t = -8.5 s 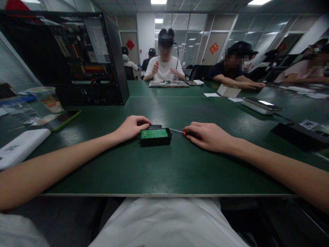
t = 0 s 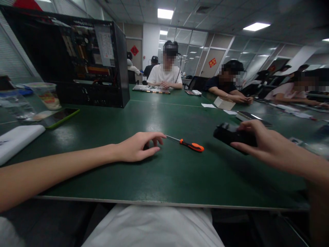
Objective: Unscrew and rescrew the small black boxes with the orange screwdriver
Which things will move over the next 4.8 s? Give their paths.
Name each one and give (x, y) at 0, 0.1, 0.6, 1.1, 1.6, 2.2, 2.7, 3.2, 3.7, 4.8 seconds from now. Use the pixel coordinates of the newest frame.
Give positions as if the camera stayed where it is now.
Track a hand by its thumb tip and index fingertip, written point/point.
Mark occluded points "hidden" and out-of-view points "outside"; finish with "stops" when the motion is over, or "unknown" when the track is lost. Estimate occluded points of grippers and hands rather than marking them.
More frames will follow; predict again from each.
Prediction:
orange and black screwdriver: (184, 142) (184, 142) (182, 139) (181, 137) (177, 139) (175, 150) (175, 145) (192, 133) (196, 134) (179, 128)
small black box: (235, 138) (211, 136) (166, 145) (168, 145) (166, 146) (163, 150) (164, 150) (163, 151) (163, 150) (163, 147)
left hand: (158, 150)/(166, 140) (158, 148)/(165, 131) (159, 147)/(164, 138) (160, 146)/(163, 138) (160, 143)/(162, 132) (162, 156)/(165, 134) (163, 159)/(164, 132) (160, 156)/(170, 149) (160, 156)/(170, 149) (167, 157)/(165, 132)
right hand: (232, 143)/(238, 130) (210, 145)/(211, 131) (172, 152)/(170, 142) (183, 143)/(179, 141) (176, 145)/(174, 142) (171, 158)/(173, 153) (178, 142)/(182, 142) (203, 120)/(203, 115) (210, 123)/(211, 117) (215, 64)/(197, 93)

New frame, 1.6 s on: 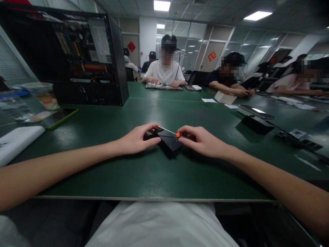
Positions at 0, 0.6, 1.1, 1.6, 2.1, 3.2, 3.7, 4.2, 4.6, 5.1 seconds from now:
orange and black screwdriver: (178, 135) (177, 147) (177, 141) (194, 128) (198, 129) (180, 123) (177, 126) (177, 120) (176, 125) (174, 124)
left hand: (161, 139)/(163, 129) (164, 153)/(166, 130) (165, 155)/(165, 129) (161, 152)/(171, 146) (162, 153)/(172, 145) (169, 154)/(166, 128) stops
right hand: (178, 141)/(176, 138) (173, 154)/(175, 149) (179, 138)/(183, 137) (206, 114)/(205, 109) (213, 116)/(214, 110) (218, 53)/(198, 86) (172, 121)/(167, 124) (172, 120)/(167, 124) (169, 119)/(168, 119) (170, 109)/(159, 123)

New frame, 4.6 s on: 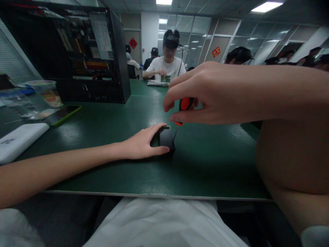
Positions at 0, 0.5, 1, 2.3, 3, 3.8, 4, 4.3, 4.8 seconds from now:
orange and black screwdriver: (179, 121) (178, 120) (177, 118) (169, 112) stops
right hand: (172, 116)/(171, 116) (174, 105)/(162, 119) (169, 106)/(160, 110) (164, 102)/(161, 108) (165, 103)/(160, 110) (162, 102)/(157, 112) (165, 107)/(156, 116) (167, 102)/(157, 114) (171, 106)/(155, 116)

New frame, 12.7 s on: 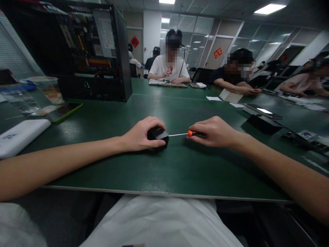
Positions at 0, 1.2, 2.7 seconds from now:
orange and black screwdriver: (191, 133) (187, 134) (176, 135)
left hand: (166, 145)/(164, 132) (164, 140)/(166, 127) (168, 145)/(168, 121)
right hand: (190, 138)/(189, 136) (185, 138)/(187, 137) (180, 142)/(172, 134)

